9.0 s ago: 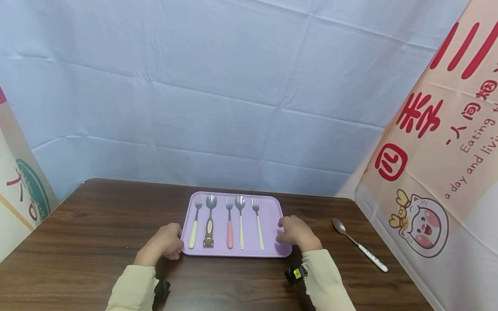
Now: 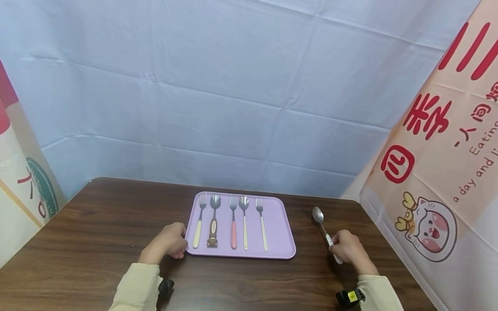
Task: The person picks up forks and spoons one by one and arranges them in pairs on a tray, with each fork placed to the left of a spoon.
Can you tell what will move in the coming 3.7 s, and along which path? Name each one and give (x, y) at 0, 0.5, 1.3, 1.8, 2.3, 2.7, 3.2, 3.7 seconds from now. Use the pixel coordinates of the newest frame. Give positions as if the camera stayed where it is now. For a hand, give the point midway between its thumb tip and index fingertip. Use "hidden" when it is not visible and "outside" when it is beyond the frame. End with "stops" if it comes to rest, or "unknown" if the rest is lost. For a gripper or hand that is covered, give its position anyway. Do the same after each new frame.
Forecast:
metal spoon with white patterned handle: (327, 236) (315, 233) (300, 230) (292, 227) (283, 224) (279, 223) (277, 224) (274, 225)
right hand: (338, 247) (326, 243) (312, 240) (305, 239) (297, 235) (291, 231) (287, 234) (282, 236)

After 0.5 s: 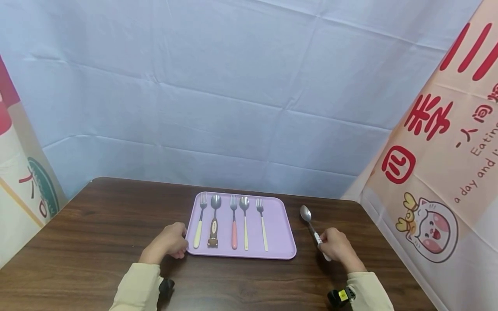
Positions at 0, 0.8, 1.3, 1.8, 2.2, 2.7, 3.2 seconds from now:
metal spoon with white patterned handle: (315, 233) (300, 230) (293, 228) (284, 225) (280, 223) (277, 225) (275, 225)
right hand: (327, 244) (313, 241) (305, 239) (298, 235) (291, 231) (287, 235) (283, 237)

